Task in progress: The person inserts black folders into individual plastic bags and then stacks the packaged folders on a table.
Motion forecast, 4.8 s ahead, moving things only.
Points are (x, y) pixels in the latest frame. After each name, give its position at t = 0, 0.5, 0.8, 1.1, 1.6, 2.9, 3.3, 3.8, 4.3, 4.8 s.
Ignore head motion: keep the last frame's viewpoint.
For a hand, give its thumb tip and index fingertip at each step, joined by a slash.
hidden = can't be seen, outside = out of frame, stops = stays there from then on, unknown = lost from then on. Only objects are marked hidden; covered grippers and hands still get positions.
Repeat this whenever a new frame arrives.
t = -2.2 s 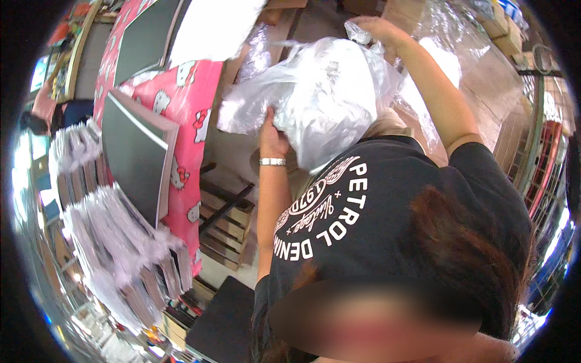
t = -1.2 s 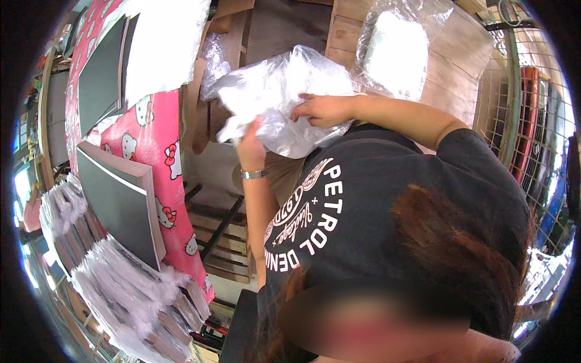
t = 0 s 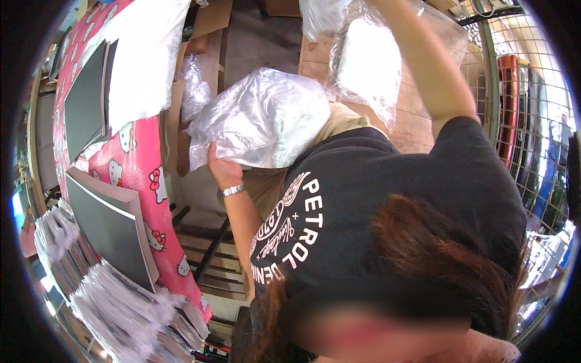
bundle of clear plastic bags: (261, 120) (255, 122) (256, 128) (263, 125) (261, 116) (278, 121) (257, 145) (250, 88) (247, 89) (200, 40)
left hand: (213, 142)/(218, 131) (211, 151)/(215, 136) (211, 156)/(217, 142) (213, 157)/(218, 142) (199, 156)/(217, 132) (255, 125)/(253, 127) (246, 130)/(229, 116) (239, 117)/(223, 107) (247, 104)/(226, 92) (186, 33)/(164, 17)
right hand: outside (285, 110)/(277, 111) (272, 117)/(266, 105) (247, 124)/(234, 117) (238, 127)/(223, 109) (278, 117)/(263, 95) (267, 150)/(244, 131) (275, 62)/(260, 75) (334, 35)/(342, 21) outside

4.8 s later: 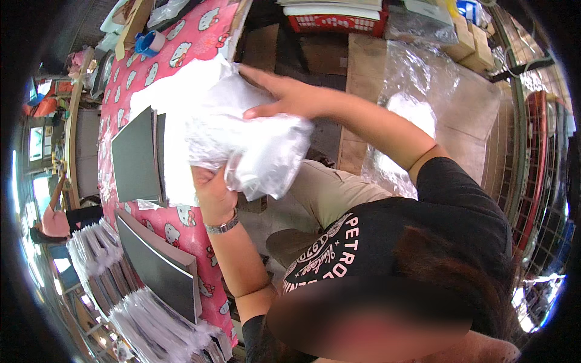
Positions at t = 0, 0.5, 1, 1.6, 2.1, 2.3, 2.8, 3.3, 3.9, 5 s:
bundle of clear plastic bags: (247, 136) (203, 136) (200, 126) stops
left hand: (236, 155)/(212, 128) (185, 169)/(165, 151) (198, 203)/(181, 204) (199, 198)/(183, 202) (199, 198)/(184, 202) (198, 200)/(182, 202) (202, 200)/(198, 198) (262, 295)/(264, 293) (263, 286)/(266, 283) (205, 326)/(200, 320)
right hand: (256, 105)/(249, 56) (206, 118)/(186, 100) (120, 5)/(106, 4) (169, 7)/(171, 4) (161, 14)/(163, 13) (141, 10)/(142, 9) (200, 156)/(183, 155) (186, 8)/(187, 1) (182, 5)/(184, 1) (182, 267)/(181, 235)

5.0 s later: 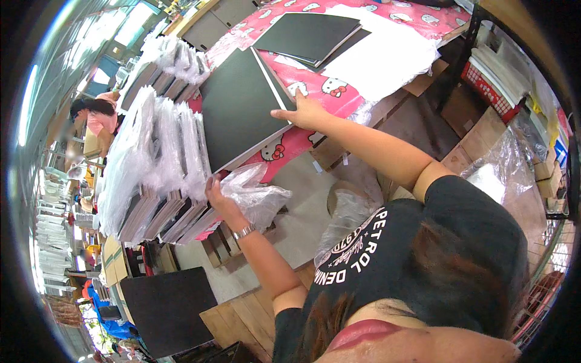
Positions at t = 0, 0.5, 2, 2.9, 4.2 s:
stack of black folders: (245, 107) (302, 139) (325, 154) stops
single clear plastic bag: (254, 195) (292, 248) (335, 198) (321, 163) (344, 136)
left hand: (219, 185)/(218, 179) (250, 223)/(261, 214) (312, 183)/(304, 163) (275, 228)/(277, 227) (277, 229)/(274, 224)
right hand: (279, 117)/(298, 102) (364, 173)/(363, 145) (336, 187)/(324, 159) (336, 119)/(335, 117) (333, 75)/(335, 71)

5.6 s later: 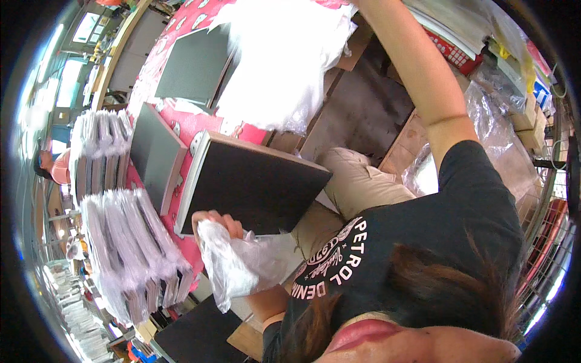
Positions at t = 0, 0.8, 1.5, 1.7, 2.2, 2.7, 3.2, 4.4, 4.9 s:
stack of black folders: (250, 189) (256, 181) (260, 168) (253, 159) (258, 169) (247, 169) (228, 164) (223, 218) (223, 218)
single clear plastic bag: (243, 261) (232, 197) (238, 188) (241, 186) (243, 195) (245, 196) (238, 176) (278, 208) (288, 235)
left hand: (212, 227)/(213, 220) (207, 198)/(187, 176) (213, 189)/(192, 168) (218, 181)/(194, 164) (222, 183)/(198, 173) (222, 200)/(201, 181) (224, 181)/(208, 177) (243, 256)/(249, 249) (267, 256)/(245, 243)
right hand: outside outside outside outside outside outside (264, 55)/(244, 35) (303, 155)/(291, 159) (281, 211)/(281, 204)

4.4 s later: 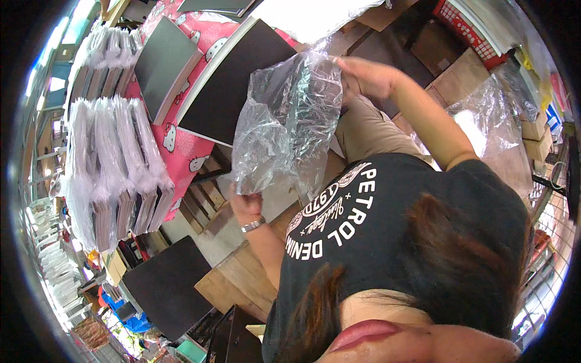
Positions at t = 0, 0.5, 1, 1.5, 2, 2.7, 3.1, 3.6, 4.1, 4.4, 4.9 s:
stack of black folders: (241, 86) (241, 86) (241, 86) (241, 86) (241, 86) (258, 98) stops
single clear plastic bag: (286, 127) (294, 154) (298, 146) (297, 153) (288, 151) (244, 84) (282, 124) (314, 173) (300, 167) (304, 169) (301, 158)
single black folder: hidden hidden hidden hidden hidden (268, 107) (277, 133) (316, 178) (307, 169) (310, 170) (305, 162)
left hand: (232, 182)/(240, 176) (262, 178)/(240, 162) (274, 135)/(263, 133) (265, 185)/(268, 173) (258, 210)/(266, 186) (185, 153)/(181, 143) (203, 178)/(206, 180) (260, 207)/(268, 200) (268, 198)/(276, 194) (262, 204)/(270, 197) (260, 200)/(260, 186)
right hand: (335, 66)/(316, 75) (293, 123)/(293, 119) (283, 93)/(281, 93) (306, 115)/(298, 119) (322, 84)/(311, 89) (278, 30)/(248, 17) (320, 66)/(303, 60) (367, 126)/(349, 119) (347, 108)/(353, 127) (362, 129)/(365, 132) (365, 112)/(361, 112)

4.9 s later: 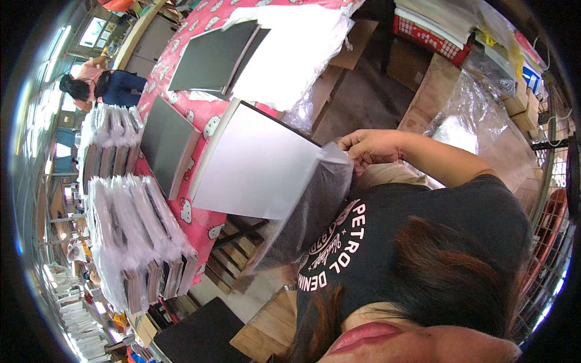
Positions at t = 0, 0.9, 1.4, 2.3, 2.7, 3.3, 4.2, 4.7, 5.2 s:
single clear plastic bag: (304, 213) (326, 213) (317, 221) (328, 209) (302, 189) (280, 190) (268, 194) (281, 179) (299, 218)
single black folder: (309, 216) (329, 215) (324, 221) (331, 211) (304, 190) (285, 188) (306, 162) (305, 144) (339, 189)
left hand: (277, 256)/(275, 244) (288, 245)/(286, 237) (252, 236)/(251, 224) (218, 241)/(223, 219) (265, 246)/(258, 224) (242, 220)/(226, 206) (259, 188)/(264, 182) (264, 189)/(269, 183) (278, 216)/(281, 196)
right hand: (347, 161)/(345, 161) (363, 158)/(351, 157) (357, 182)/(355, 181) (347, 151)/(343, 146) outside outside outside outside (219, 90)/(217, 90)

